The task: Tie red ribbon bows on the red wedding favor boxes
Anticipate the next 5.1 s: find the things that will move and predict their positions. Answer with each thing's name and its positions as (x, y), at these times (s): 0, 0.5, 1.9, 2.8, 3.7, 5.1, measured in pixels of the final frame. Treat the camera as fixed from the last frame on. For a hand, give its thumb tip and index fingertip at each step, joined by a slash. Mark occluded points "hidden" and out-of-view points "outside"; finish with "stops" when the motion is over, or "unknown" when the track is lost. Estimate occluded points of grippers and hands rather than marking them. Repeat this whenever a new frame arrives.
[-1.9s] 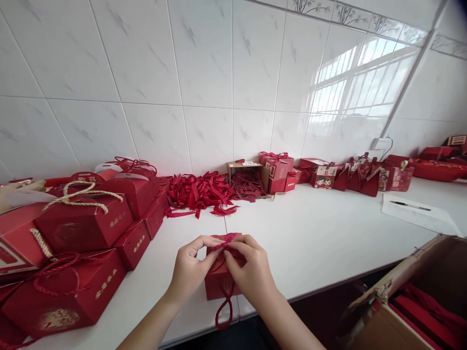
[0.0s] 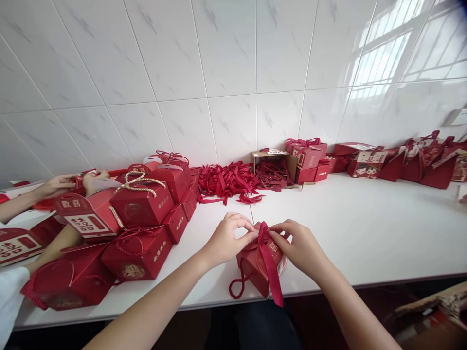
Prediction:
red satin ribbon: (264, 238) (265, 241) (264, 244) (256, 253) (256, 244) (258, 244)
left hand: (258, 234)/(256, 239) (261, 234)/(258, 237) (256, 241)/(254, 239) (252, 245)/(243, 244) (256, 239)/(247, 244) (260, 239)/(258, 242)
right hand: (272, 231)/(267, 233) (261, 229)/(261, 220) (275, 242)/(254, 251) (267, 248)/(246, 254) (265, 239)/(264, 236) (272, 232)/(283, 230)

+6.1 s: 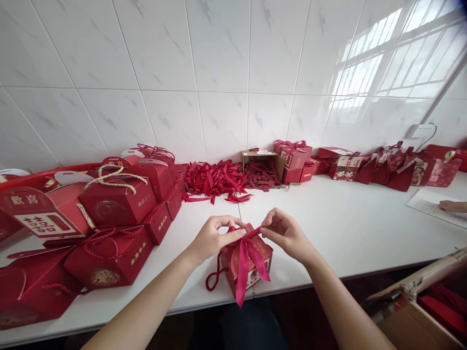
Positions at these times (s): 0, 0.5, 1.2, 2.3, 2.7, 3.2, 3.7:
red favor box with cord handle: (245, 262) (245, 262) (245, 261) (246, 270) (312, 190) (324, 175) (324, 175)
red satin ribbon: (244, 241) (243, 242) (246, 239) (247, 250) (313, 179) hidden hidden
red favor box with cord handle: hidden hidden hidden (194, 196) (194, 196) (193, 197) (203, 200)
left hand: (246, 231)/(236, 240) (240, 233)/(227, 245) (247, 237)/(239, 237) (235, 227)/(235, 222) (217, 218)/(212, 212) (205, 200)/(180, 184) (208, 208)/(185, 185)
right hand: (262, 230)/(269, 229) (257, 231)/(264, 242) (258, 230)/(266, 242) (269, 309)/(261, 220) (289, 232)/(315, 218) (282, 243)/(289, 232) (237, 216)/(235, 208)

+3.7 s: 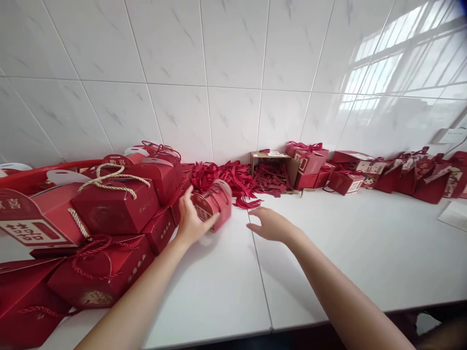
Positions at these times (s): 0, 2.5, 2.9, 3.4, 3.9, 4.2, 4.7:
red favor box with cord handle: (212, 205) (252, 223) (246, 220) (247, 226) stops
red satin ribbon: hidden (314, 205) (291, 206) (279, 215) (278, 214) (278, 214) (269, 224)
left hand: (217, 214)/(192, 187) (231, 232)/(235, 243) (222, 204)/(233, 208) (239, 215)/(246, 222) (238, 214)/(243, 214) (243, 209)/(246, 210) (245, 201)/(243, 210)
right hand: (250, 224)/(247, 215) (331, 131)/(334, 137) (266, 198)/(270, 200) (262, 209)/(266, 209) (257, 208)/(265, 207) (256, 209)/(265, 208) (255, 207)/(257, 209)

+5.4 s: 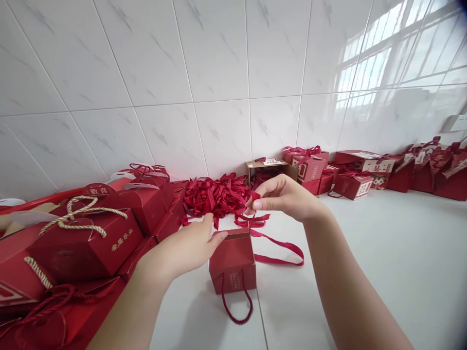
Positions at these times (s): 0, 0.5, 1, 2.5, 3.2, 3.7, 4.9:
red favor box with cord handle: (233, 262) (237, 254) (240, 255) (244, 256) (247, 256) (242, 257) (242, 256)
red satin ribbon: (274, 241) (267, 255) (262, 245) (263, 240) (266, 241) (262, 243) (249, 231)
left hand: (222, 231)/(213, 228) (230, 220)/(229, 221) (231, 225)/(234, 225) (224, 226)/(222, 229) (212, 203)/(209, 208) (209, 198)/(207, 205) (212, 251)/(208, 245)
right hand: (251, 206)/(252, 210) (257, 177)/(266, 197) (230, 215)/(236, 225) (224, 231)/(236, 239) (223, 230)/(237, 237) (223, 224)/(232, 226) (241, 224)/(260, 231)

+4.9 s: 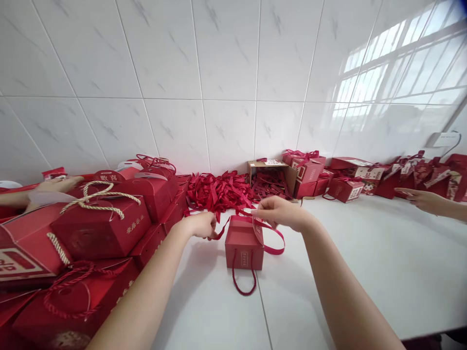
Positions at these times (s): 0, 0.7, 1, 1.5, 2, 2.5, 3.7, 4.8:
red favor box with cord handle: (244, 244) (244, 244) (244, 244) (247, 244) (244, 250) (262, 316) stops
red satin ribbon: (254, 221) (256, 219) (249, 219) (249, 217) (248, 221) (260, 271) (259, 282) (254, 244)
left hand: (217, 238)/(214, 232) (222, 229)/(222, 227) (201, 201)/(207, 199) (201, 189)/(205, 192) (197, 169)/(200, 174) (233, 177)/(230, 176) (260, 198)/(252, 211) (253, 219)/(252, 226)
right hand: (249, 213)/(265, 220) (281, 226)/(272, 231) (298, 205)/(292, 214) (298, 189)/(296, 191) (306, 175)/(302, 179) (315, 166)/(305, 174) (278, 194)/(271, 187) (268, 223)/(247, 225)

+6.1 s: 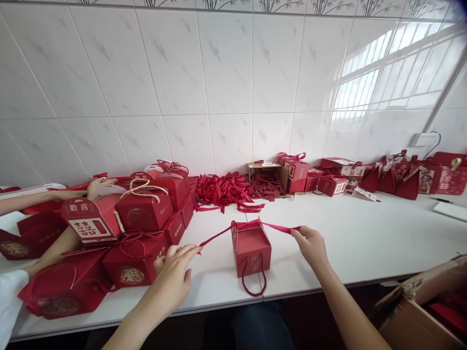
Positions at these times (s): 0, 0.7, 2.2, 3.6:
red favor box with cord handle: (251, 247) (251, 247) (251, 249) (256, 259)
red satin ribbon: (247, 225) (249, 231) (249, 237) (260, 231)
left hand: (182, 269)/(200, 252) (174, 285)/(191, 269) (242, 238)/(238, 241) (252, 229)/(254, 228)
right hand: (294, 229)/(296, 240) (309, 238)/(308, 236) (265, 235)/(274, 240) (272, 232)/(270, 242)

